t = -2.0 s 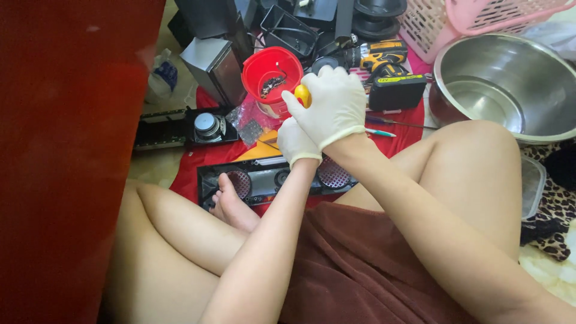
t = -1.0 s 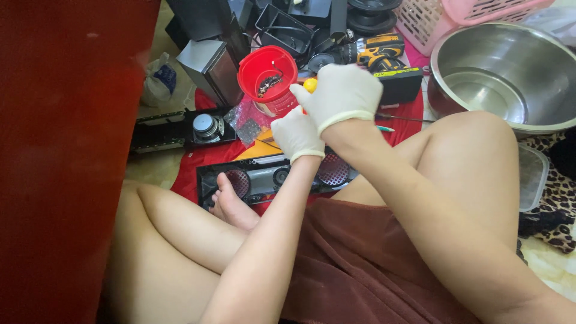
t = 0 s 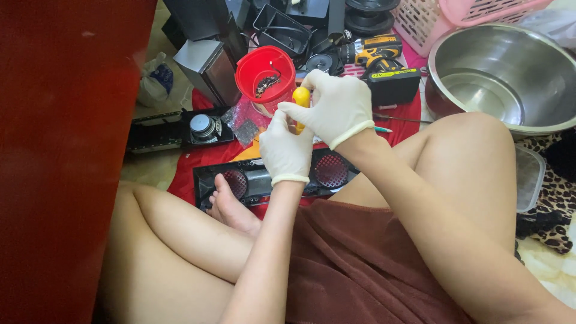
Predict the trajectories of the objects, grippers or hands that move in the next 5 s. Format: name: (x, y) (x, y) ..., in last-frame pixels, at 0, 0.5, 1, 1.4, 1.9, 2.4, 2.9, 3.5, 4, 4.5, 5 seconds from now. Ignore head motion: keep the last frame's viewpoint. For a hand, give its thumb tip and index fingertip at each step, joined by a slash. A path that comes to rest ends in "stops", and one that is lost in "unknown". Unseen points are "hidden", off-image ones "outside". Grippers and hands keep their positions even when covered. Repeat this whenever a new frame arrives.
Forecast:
yellow and red screwdriver: (300, 119) (302, 123) (302, 121) (299, 122) (299, 122) (306, 124) (320, 129) (327, 127) (331, 125) (327, 129) (297, 137)
left hand: (308, 121)/(297, 119) (313, 123)/(301, 123) (309, 124)/(300, 126) (311, 123)/(299, 117) (312, 129)/(299, 123) (283, 165)/(278, 149) (259, 192)/(247, 171) (325, 133)/(322, 130) (350, 92)/(345, 100) (314, 128)/(317, 109) (317, 149)/(298, 123)
right hand: (285, 106)/(303, 90) (292, 119)/(294, 89) (290, 115)/(294, 94) (290, 112)/(297, 97) (286, 118)/(296, 100) (294, 103)/(310, 98) (311, 110)/(326, 102) (319, 111)/(331, 107) (333, 103)/(347, 97) (327, 109)/(335, 103) (296, 128)/(292, 112)

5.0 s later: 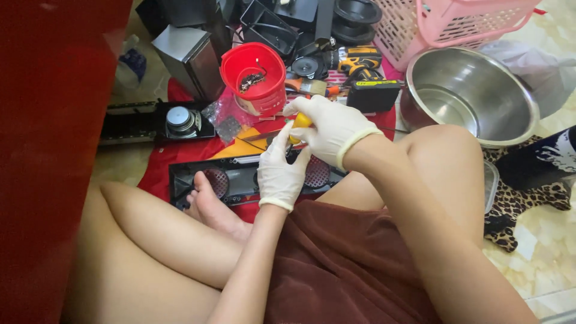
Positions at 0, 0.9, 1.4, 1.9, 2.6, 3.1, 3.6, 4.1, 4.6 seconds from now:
yellow and red screwdriver: (293, 139) (311, 154) (313, 152) (307, 152) (310, 153) (279, 161) (224, 162) (231, 170) (231, 169)
left hand: (310, 152)/(293, 124) (320, 153)/(309, 137) (322, 148)/(317, 135) (318, 151)/(311, 133) (316, 159)/(307, 137) (299, 149)/(295, 146) (233, 149)/(244, 152) (243, 156)/(255, 156) (243, 154)/(253, 157)
right hand: (296, 129)/(293, 113) (296, 158)/(309, 146) (298, 153)/(310, 133) (293, 161)/(308, 137) (304, 165)/(309, 139) (307, 196)/(303, 149) (318, 169)/(316, 158) (300, 182)/(298, 166) (298, 179)/(296, 171)

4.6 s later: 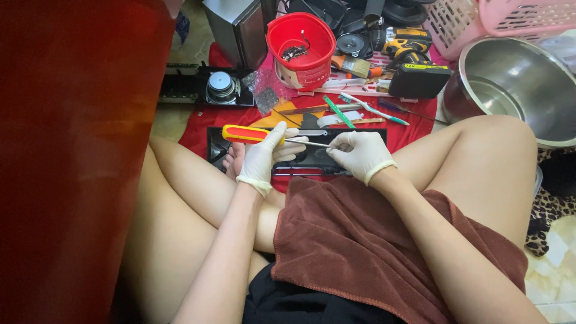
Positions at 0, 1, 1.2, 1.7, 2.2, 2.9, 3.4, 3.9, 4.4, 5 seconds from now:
yellow and red screwdriver: (272, 139) (272, 139) (272, 138) (270, 138) (264, 137) (255, 138) (276, 134) (312, 150) (324, 149) (309, 136)
left hand: (287, 124)/(294, 130) (285, 123)/(297, 132) (284, 123)/(296, 131) (281, 124)/(292, 132) (272, 121)/(269, 129) (256, 120)/(273, 127) (299, 131)/(254, 146) (317, 159)/(316, 151) (312, 154)/(309, 138) (292, 160)/(269, 126)
right hand: (333, 158)/(332, 149) (329, 156)/(328, 148) (329, 157)/(328, 149) (328, 158)/(330, 153) (327, 159)/(329, 153) (317, 54)/(343, 27) (329, 136)/(336, 126) (300, 175)/(310, 137) (305, 150)/(310, 143) (293, 134)/(295, 121)

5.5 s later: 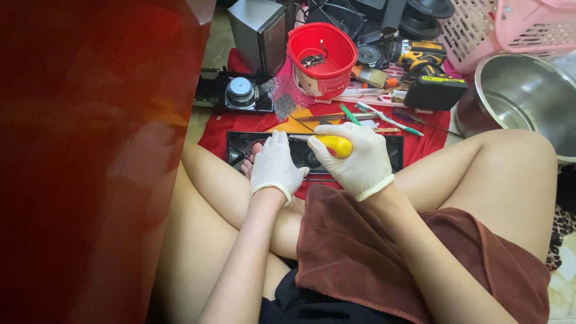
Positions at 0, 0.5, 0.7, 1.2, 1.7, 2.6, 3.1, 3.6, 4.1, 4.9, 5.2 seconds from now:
yellow and red screwdriver: (327, 144) (322, 140) (313, 126) (309, 119) (300, 100) (297, 98) (297, 102) (290, 102) (285, 104) (287, 112) (287, 111)
left hand: (302, 167)/(280, 133) (301, 165)/(279, 132) (302, 167)/(279, 133) (302, 165)/(278, 133) (303, 167)/(278, 134) (302, 166)/(274, 133) (305, 165)/(274, 131) (301, 159)/(274, 133) (307, 132)/(283, 106) (301, 120)/(287, 106) (302, 116)/(285, 105)
right hand: (313, 143)/(316, 126) (308, 139)/(309, 123) (301, 130)/(303, 105) (312, 133)/(302, 110) (285, 88)/(315, 85) (276, 93)/(304, 87) (292, 105)/(295, 91) (294, 112)/(282, 97) (284, 117)/(283, 99) (279, 100)/(296, 88) (280, 101)/(281, 87)

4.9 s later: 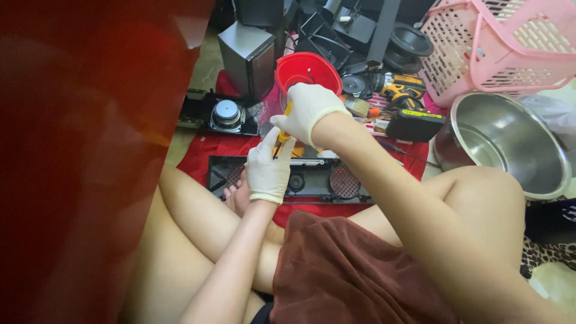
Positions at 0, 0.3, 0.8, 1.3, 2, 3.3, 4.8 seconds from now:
right hand: (277, 124)/(294, 113) (278, 125)/(280, 111) (294, 135)/(276, 122) (274, 108)/(294, 97) (273, 122)/(282, 110) (284, 118)/(290, 103) (265, 98)/(297, 95)

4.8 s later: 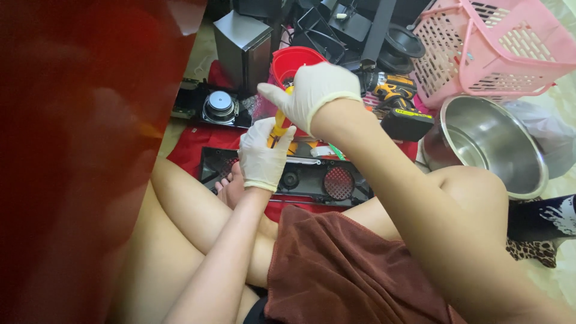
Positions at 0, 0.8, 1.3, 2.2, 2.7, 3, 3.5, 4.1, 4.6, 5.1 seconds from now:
yellow and red screwdriver: (278, 126) (283, 136) (283, 128) (286, 135) (287, 128) (285, 133) (280, 129) (282, 138) stops
left hand: (295, 131)/(280, 122) (298, 137)/(286, 128) (294, 137)/(284, 125) (299, 140)/(286, 130) (298, 137)/(285, 126) (302, 139)/(285, 125) (290, 139)/(277, 129) (296, 142)/(286, 132) stops
right hand: (264, 92)/(295, 92) (273, 115)/(306, 107) (272, 124)/(283, 108) (276, 104)/(308, 100) (277, 108)/(289, 96) (284, 129)/(282, 117) (270, 120)/(286, 107) (276, 132)/(294, 121) (271, 120)/(305, 112) (272, 114)/(301, 109)

